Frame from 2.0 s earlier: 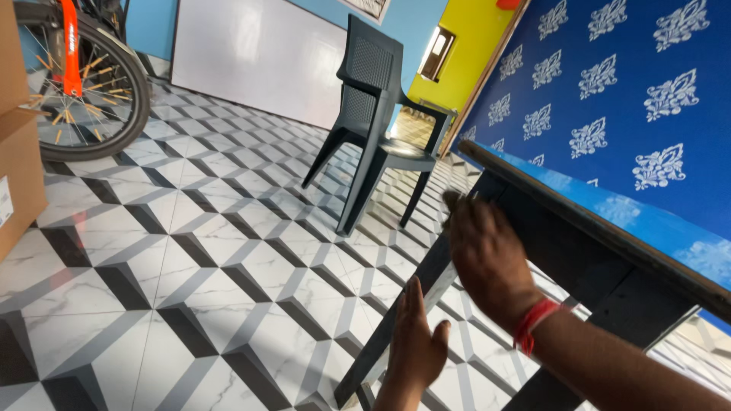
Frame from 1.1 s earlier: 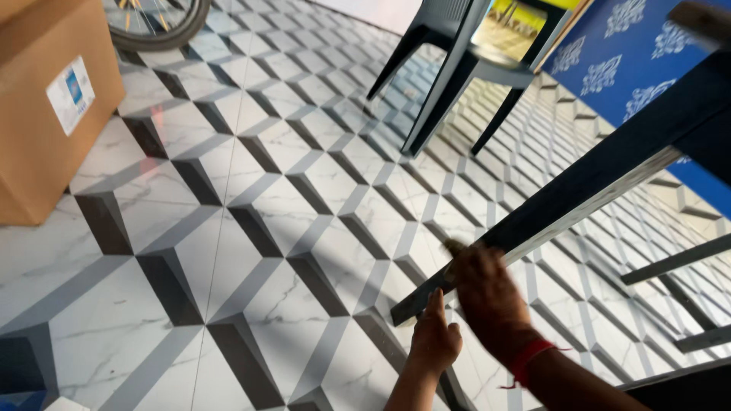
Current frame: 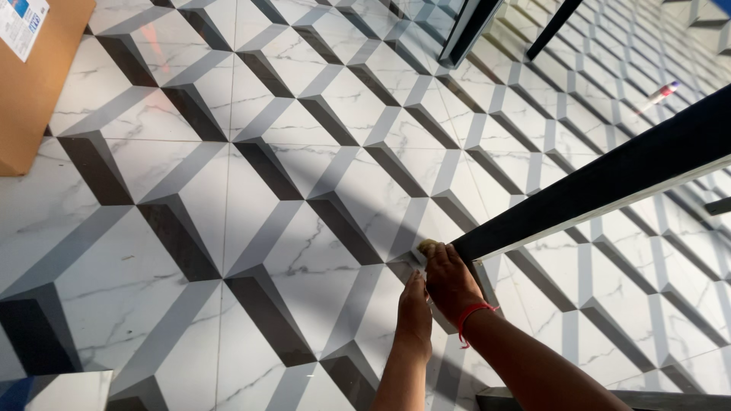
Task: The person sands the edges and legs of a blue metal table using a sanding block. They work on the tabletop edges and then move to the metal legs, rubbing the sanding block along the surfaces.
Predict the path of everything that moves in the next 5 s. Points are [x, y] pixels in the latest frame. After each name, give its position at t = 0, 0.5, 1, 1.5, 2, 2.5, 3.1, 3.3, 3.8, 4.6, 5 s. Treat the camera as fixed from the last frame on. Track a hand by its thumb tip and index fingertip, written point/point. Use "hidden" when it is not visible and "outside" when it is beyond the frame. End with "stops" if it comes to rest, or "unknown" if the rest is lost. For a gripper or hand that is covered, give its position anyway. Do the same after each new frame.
yellow-olive sanding block: [428, 248] [477, 214] outside outside [493, 196] [447, 228] hidden hidden hidden hidden [500, 369]
left hand: [416, 276]/[418, 268] [468, 240]/[487, 230] outside/[711, 39] [618, 162]/[596, 120] [463, 208]/[482, 211] [428, 229]/[434, 233] [457, 243]/[473, 244] [474, 243]/[485, 247] [470, 251]/[476, 260] [475, 252]/[487, 258] [462, 248]/[469, 250]
right hand: [437, 281]/[432, 256] [488, 265]/[480, 227] outside outside [499, 253]/[494, 214] [453, 274]/[447, 241] [471, 284]/[459, 254] [488, 291]/[476, 268] [496, 339]/[483, 319] [517, 346]/[502, 336] [523, 405]/[521, 384]

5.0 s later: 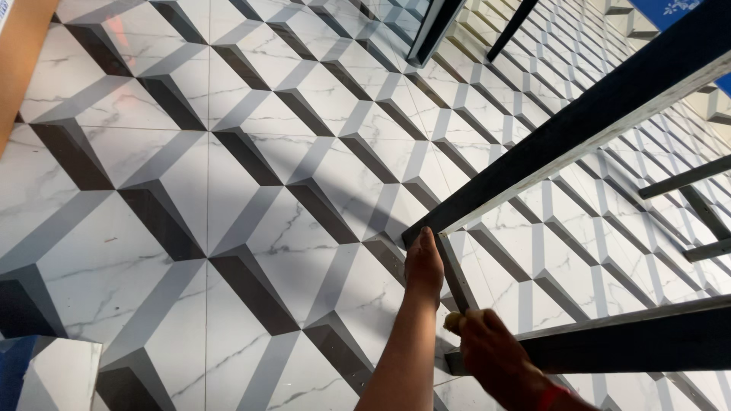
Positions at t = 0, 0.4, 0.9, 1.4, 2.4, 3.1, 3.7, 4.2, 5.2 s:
yellow-olive sanding block: [456, 323] [442, 246] [439, 239] [435, 233] [448, 235] [475, 269] [466, 262] [479, 278] [471, 332]
left hand: [423, 224]/[430, 229] [421, 227]/[434, 231] [420, 231]/[441, 238] [412, 228]/[433, 235] [428, 250]/[443, 251] [449, 263]/[448, 263] [441, 271]/[446, 275] [460, 297]/[459, 303] [476, 320]/[468, 317]
right hand: [474, 348]/[472, 333] [456, 292]/[450, 272] [446, 280]/[436, 245] [441, 268]/[436, 242] [442, 255]/[448, 241] [458, 287]/[458, 280] [457, 292]/[452, 278] [464, 311]/[470, 297] [504, 347]/[497, 332]

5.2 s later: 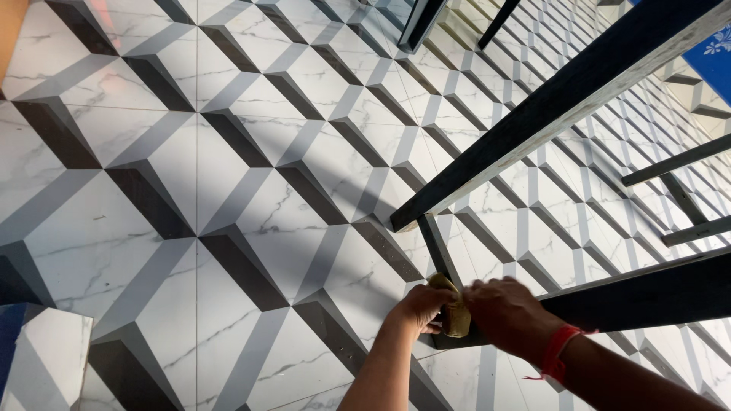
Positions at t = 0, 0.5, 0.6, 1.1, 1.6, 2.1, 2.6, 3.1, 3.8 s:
yellow-olive sanding block: [452, 308] [442, 302] [440, 303] [454, 320] [455, 319] [455, 318] [461, 319] [464, 319] [471, 320]
left hand: [458, 298]/[451, 296] [439, 326]/[438, 316] [440, 329]/[433, 315] [437, 337]/[455, 323] [450, 329]/[460, 328] [453, 325]/[463, 312] [468, 323]/[471, 311] [459, 325]/[467, 319] [467, 330]/[470, 319]
right hand: [482, 320]/[477, 307] [510, 346]/[501, 330] [510, 340]/[502, 326] [512, 342]/[506, 330] [510, 342]/[503, 331] [511, 335]/[504, 322] [513, 339]/[508, 327] [483, 341]/[492, 312] [451, 281]/[474, 294]

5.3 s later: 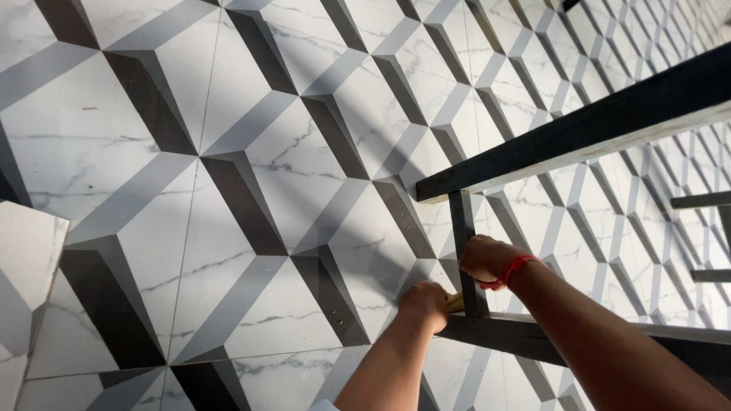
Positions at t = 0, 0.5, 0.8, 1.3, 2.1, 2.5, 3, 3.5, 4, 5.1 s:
left hand: [435, 312]/[444, 306] [435, 311]/[452, 304] [453, 303]/[453, 310] [457, 307]/[457, 310] [434, 305]/[440, 309] [426, 310]/[440, 306] [430, 310]/[443, 304] [432, 310]/[451, 303] stops
right hand: [487, 280]/[491, 278] [493, 279]/[495, 276] [481, 278]/[484, 278] [495, 281]/[489, 273] [467, 265]/[473, 273] [490, 282]/[486, 274] [490, 281]/[489, 272] [484, 280]/[483, 273] [476, 276]/[478, 269] [471, 274]/[468, 268]

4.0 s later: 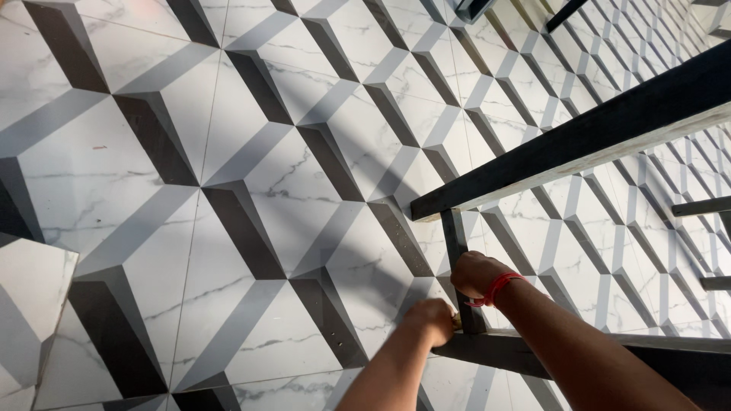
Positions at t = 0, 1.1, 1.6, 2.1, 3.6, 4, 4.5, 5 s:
yellow-olive sanding block: [457, 321] [465, 317] [466, 313] hidden [455, 274] [442, 234] [432, 224] [437, 249]
left hand: [437, 327]/[447, 322] [439, 326]/[447, 328] [445, 322]/[452, 321] [451, 313]/[455, 314] [448, 254]/[462, 260] [434, 221]/[440, 229] [427, 216]/[433, 222] [432, 237]/[435, 241]
right hand: [479, 293]/[480, 287] [474, 291]/[471, 286] [466, 285]/[466, 285] [470, 287]/[468, 282] [455, 257]/[477, 242] [473, 315]/[488, 275] [464, 313]/[484, 277] [467, 314]/[484, 284]

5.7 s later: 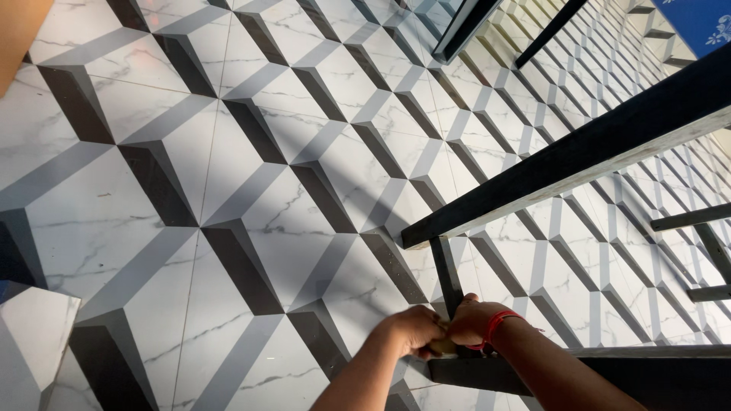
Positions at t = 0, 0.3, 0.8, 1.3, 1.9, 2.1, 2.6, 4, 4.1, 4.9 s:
yellow-olive sanding block: [443, 340] [441, 331] [427, 277] [421, 264] [434, 301] [430, 247] [443, 274] [481, 314] [485, 320] [451, 242]
left hand: [448, 334]/[450, 335] [444, 323]/[448, 326] [424, 267]/[430, 270] [415, 251]/[422, 256] [438, 283]/[434, 294] [438, 251]/[424, 252] [448, 275]/[437, 283] [450, 321]/[460, 320] [465, 330]/[471, 326] [447, 270]/[453, 238]
right hand: [462, 332]/[472, 317] [465, 336]/[468, 323] [472, 332]/[470, 319] [461, 331]/[475, 299] [459, 330]/[471, 306] [457, 329]/[473, 305] [452, 319]/[447, 312] [449, 361]/[451, 343] [431, 363]/[431, 354] [443, 340]/[453, 291]

